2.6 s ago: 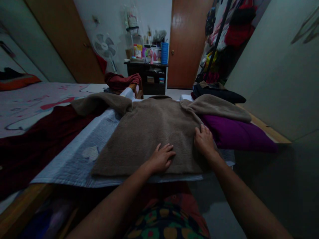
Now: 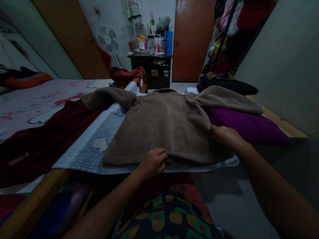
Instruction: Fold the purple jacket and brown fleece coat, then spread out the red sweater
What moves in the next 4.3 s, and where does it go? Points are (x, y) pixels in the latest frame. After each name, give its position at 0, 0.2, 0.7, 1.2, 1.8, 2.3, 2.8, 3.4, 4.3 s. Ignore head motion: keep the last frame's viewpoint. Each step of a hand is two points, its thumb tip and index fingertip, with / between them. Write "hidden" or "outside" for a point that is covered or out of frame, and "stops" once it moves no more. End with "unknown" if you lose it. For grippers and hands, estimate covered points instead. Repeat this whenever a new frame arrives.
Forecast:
left hand: (163, 162)/(167, 161) (165, 163)/(169, 161) (167, 165)/(168, 162) (165, 166)/(175, 158) (167, 166)/(174, 161) (168, 164)/(174, 161) (173, 168)/(174, 161) (186, 157)/(186, 142) (185, 156)/(184, 141)
right hand: (213, 136)/(211, 133) (213, 135)/(211, 133) (215, 135)/(213, 134) (195, 133)/(193, 125) (193, 132)/(196, 123) (186, 141)/(185, 134) (193, 136)/(191, 131) (202, 128)/(205, 122) (185, 136)/(186, 130)

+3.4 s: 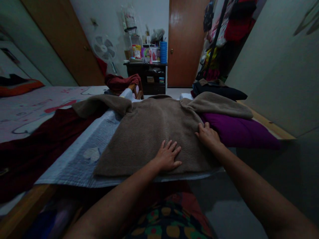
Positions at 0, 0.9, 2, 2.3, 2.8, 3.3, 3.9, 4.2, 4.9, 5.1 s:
left hand: (182, 164)/(181, 148) (181, 163)/(180, 147) (110, 147)/(107, 145) (114, 147)/(111, 144) (116, 148)/(111, 141) (109, 148)/(106, 140) (140, 140)/(142, 134) (162, 138)/(161, 132) (164, 135)/(162, 131) (163, 127)/(162, 122)
right hand: (196, 133)/(199, 127) (181, 141)/(181, 135) (170, 142)/(171, 136) (170, 142)/(171, 136) (170, 142)/(171, 136) (170, 142)/(171, 136) (175, 136)/(177, 128) (172, 133)/(173, 132) (166, 125)/(167, 120) (166, 124)/(167, 120)

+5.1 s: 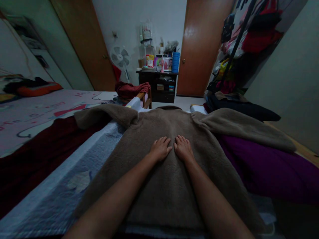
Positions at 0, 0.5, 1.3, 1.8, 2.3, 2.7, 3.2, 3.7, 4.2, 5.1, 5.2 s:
left hand: (171, 147)/(170, 140) (166, 143)/(165, 137) (143, 133)/(140, 129) (144, 132)/(145, 126) (145, 134)/(146, 129) (145, 140)/(143, 134) (166, 153)/(166, 145) (171, 161)/(170, 152) stops
right hand: (174, 143)/(175, 137) (177, 144)/(176, 138) (177, 144)/(176, 139) (176, 144)/(176, 138) (176, 144)/(176, 138) (177, 144)/(176, 139) (176, 144)/(176, 139) (177, 144)/(176, 139) (177, 145)/(177, 144) (174, 172)/(173, 161) (174, 183)/(173, 168)

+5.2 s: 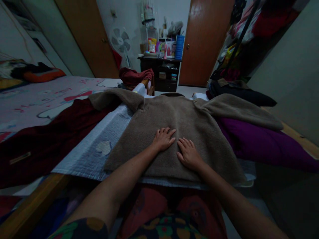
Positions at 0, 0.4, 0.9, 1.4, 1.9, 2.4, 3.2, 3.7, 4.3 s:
brown fleece coat: (172, 133) (171, 133) (170, 134) (171, 132) (170, 129) (170, 128) stops
left hand: (175, 138)/(175, 130) (175, 140)/(178, 133) (177, 136)/(177, 133) (177, 115)/(177, 114) (175, 115)/(175, 111) stops
right hand: (178, 153)/(176, 143) (181, 136)/(178, 136) (184, 119)/(184, 118) (181, 119)/(181, 115) (180, 115)/(179, 112) (179, 105)/(181, 103) (188, 99)/(188, 100) (187, 96)/(186, 97) (180, 105)/(182, 103)

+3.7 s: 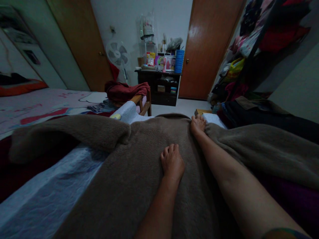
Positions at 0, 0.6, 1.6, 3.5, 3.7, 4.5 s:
left hand: (177, 154)/(179, 147) (177, 153)/(175, 144) (166, 138)/(166, 133) (152, 123)/(149, 121) (152, 119)/(151, 117) (164, 126)/(159, 120)
right hand: (194, 120)/(192, 120) (184, 133)/(186, 130) (174, 150)/(171, 140) (172, 148)/(169, 143) stops

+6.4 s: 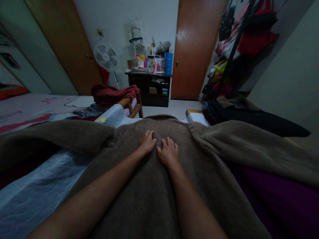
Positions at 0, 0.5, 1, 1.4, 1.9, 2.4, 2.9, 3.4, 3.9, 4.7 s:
brown fleece coat: (162, 169) (159, 176) (154, 193) (153, 206) (152, 213) (148, 226) (148, 226) (151, 225) (153, 223) (151, 229)
left hand: (154, 140)/(153, 133) (164, 165)/(164, 152) outside/(167, 201) outside/(163, 211) outside/(163, 236) outside outside outside outside outside
right hand: (159, 147)/(162, 140) (167, 145)/(169, 140) (164, 151)/(165, 145) (160, 180)/(158, 167) (166, 215)/(162, 192) outside/(162, 236) outside outside outside outside

